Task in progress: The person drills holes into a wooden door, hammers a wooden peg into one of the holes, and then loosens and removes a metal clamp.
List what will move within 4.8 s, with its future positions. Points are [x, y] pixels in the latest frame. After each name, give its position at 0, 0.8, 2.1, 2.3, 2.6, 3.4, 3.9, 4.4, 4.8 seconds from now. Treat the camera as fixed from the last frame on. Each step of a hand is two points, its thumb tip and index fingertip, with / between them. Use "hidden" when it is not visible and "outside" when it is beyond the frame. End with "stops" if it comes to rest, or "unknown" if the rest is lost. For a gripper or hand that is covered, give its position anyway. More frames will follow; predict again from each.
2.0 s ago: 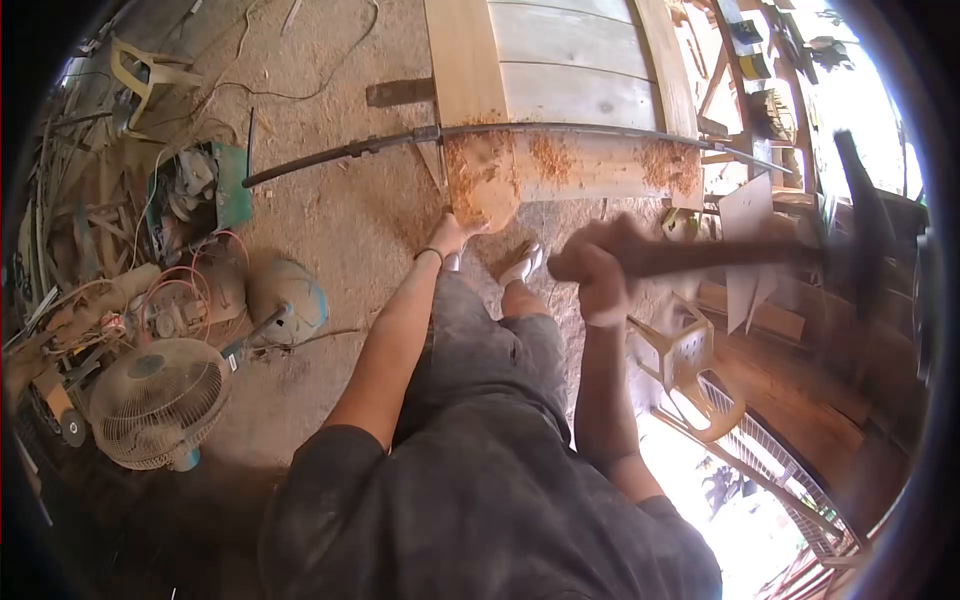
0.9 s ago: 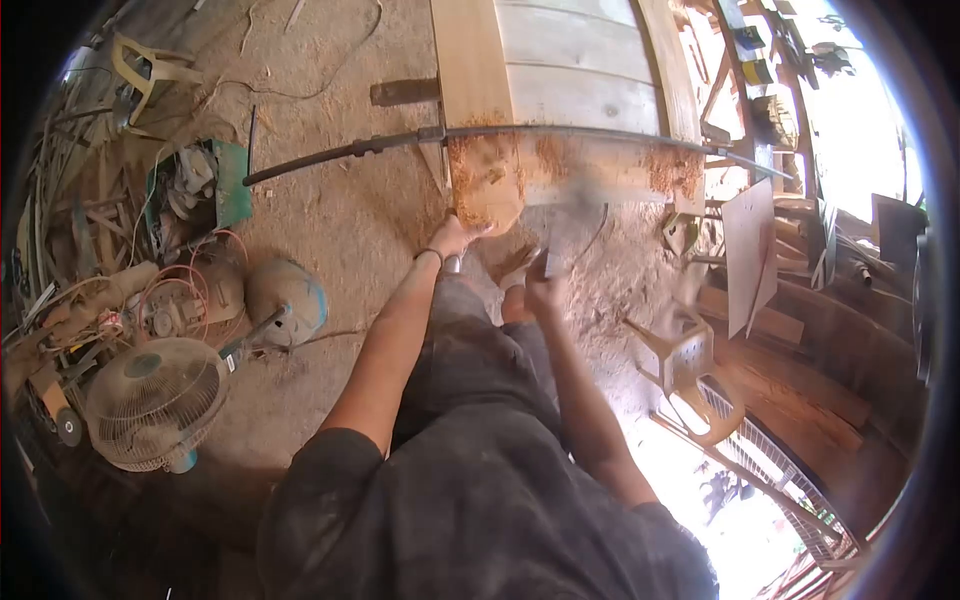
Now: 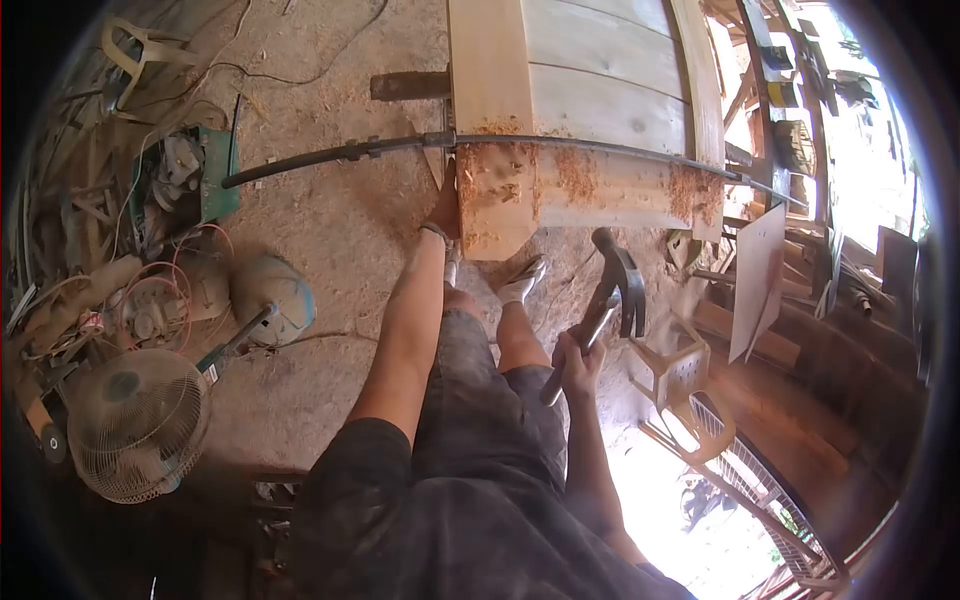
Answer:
claw hammer: [605, 307] [539, 261] [555, 291] [548, 266] [536, 256] [540, 459] [694, 351] [786, 255] [772, 247]
left hand: [448, 158]/[490, 162] [455, 178]/[481, 184] [452, 169]/[493, 176] [451, 174]/[492, 180] [451, 174]/[490, 181] [434, 292]/[423, 299] [632, 261]/[613, 265] [650, 245]/[642, 255] [628, 353]/[617, 355]
right hand: [564, 334]/[563, 341] [528, 290]/[525, 295] [537, 333]/[538, 342] [535, 318]/[535, 321] [530, 297]/[533, 299] [540, 463]/[538, 464] [692, 379]/[697, 371] [781, 275]/[785, 272] [772, 263]/[780, 250]

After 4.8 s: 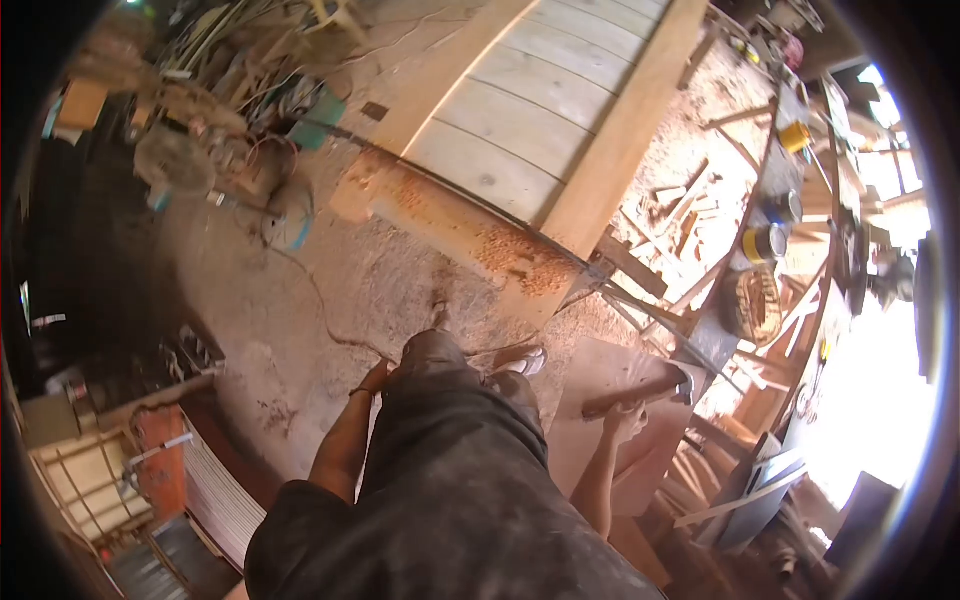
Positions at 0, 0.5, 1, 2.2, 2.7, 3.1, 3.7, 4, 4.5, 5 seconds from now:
long metal bar clamp: [458, 190] [458, 190] [458, 190] [458, 190] [458, 190] [458, 190] [486, 204] [470, 214] [467, 204] [472, 192]
left hand: [399, 368]/[394, 368] [348, 375]/[343, 367] [285, 312]/[288, 312] [269, 109]/[272, 109] [325, 36]/[327, 40] [317, 53]/[327, 55] [303, 137]/[310, 142] [308, 129]/[310, 135] [310, 131]/[315, 137] [318, 134]/[324, 133]
right hand: [623, 405]/[647, 400] [519, 347]/[532, 335] [408, 298]/[411, 296] [309, 193]/[309, 197] [299, 150]/[303, 153] [278, 124]/[276, 139] [316, 76]/[314, 84] [308, 90]/[308, 92] [284, 110]/[266, 129] [251, 165]/[252, 154]

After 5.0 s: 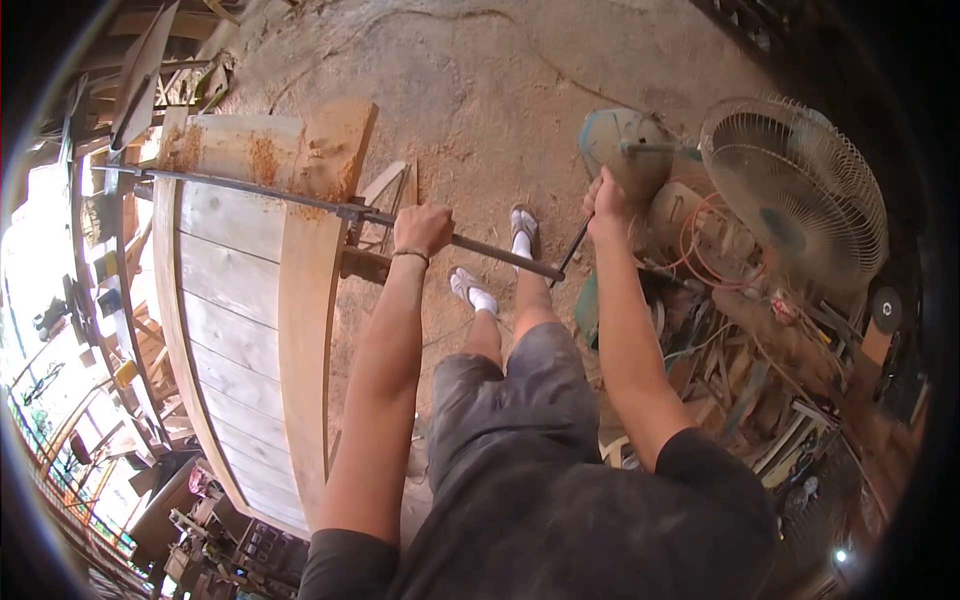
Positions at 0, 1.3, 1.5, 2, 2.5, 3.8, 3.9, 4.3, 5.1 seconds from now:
long metal bar clamp: [330, 207] [322, 204] [321, 206] [316, 207] [316, 209] [323, 203] [321, 205] [329, 207] [309, 216]
left hand: [449, 225]/[441, 228] [465, 224]/[443, 228] [463, 224]/[440, 231] [459, 225]/[439, 231] [457, 222]/[437, 229] [415, 239]/[424, 232] [419, 238]/[431, 226] [335, 231]/[334, 239] [282, 216]/[312, 222]
right hand: [604, 168]/[605, 190] [556, 223]/[555, 247] [535, 234]/[538, 248] [508, 373]/[519, 373] [525, 333]/[519, 342] [512, 373]/[519, 368] [493, 364]/[499, 359] [572, 263]/[574, 267] [539, 276]/[565, 273]

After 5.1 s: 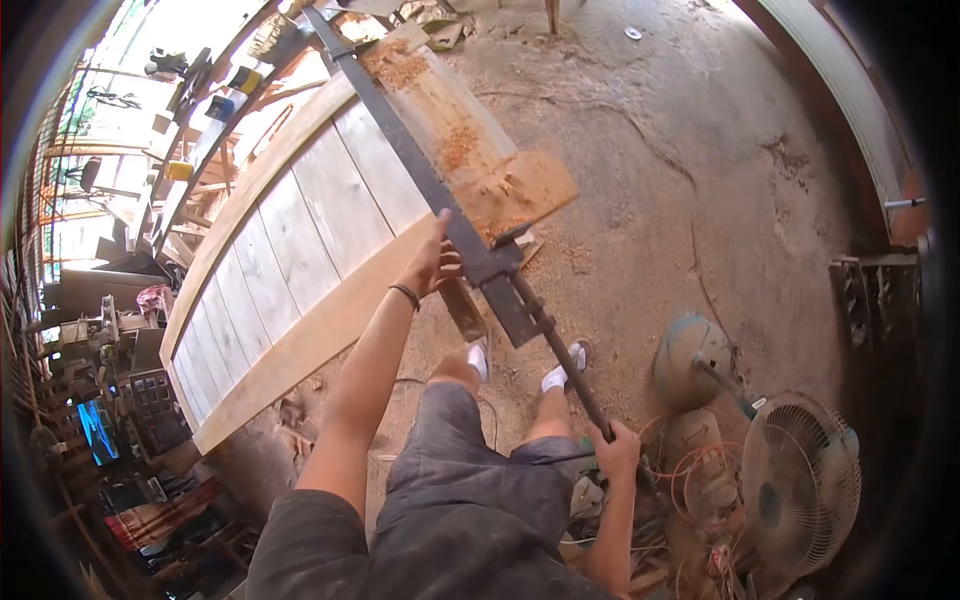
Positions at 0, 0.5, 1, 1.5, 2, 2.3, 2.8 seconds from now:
long metal bar clamp: [458, 228] [357, 212] [342, 253] [279, 393] [246, 439] [235, 463] [224, 488]
left hand: [445, 212]/[459, 237] [337, 157]/[349, 165] [323, 287]/[321, 301] [298, 441]/[297, 453] [246, 463]/[249, 474] [230, 474]/[234, 483] [222, 496]/[226, 504]
right hand: [590, 427]/[607, 438] [501, 485]/[515, 491] [470, 545]/[475, 547] [460, 587]/[463, 587] [431, 579]/[434, 581] [398, 572]/[400, 575] [355, 571]/[358, 572]

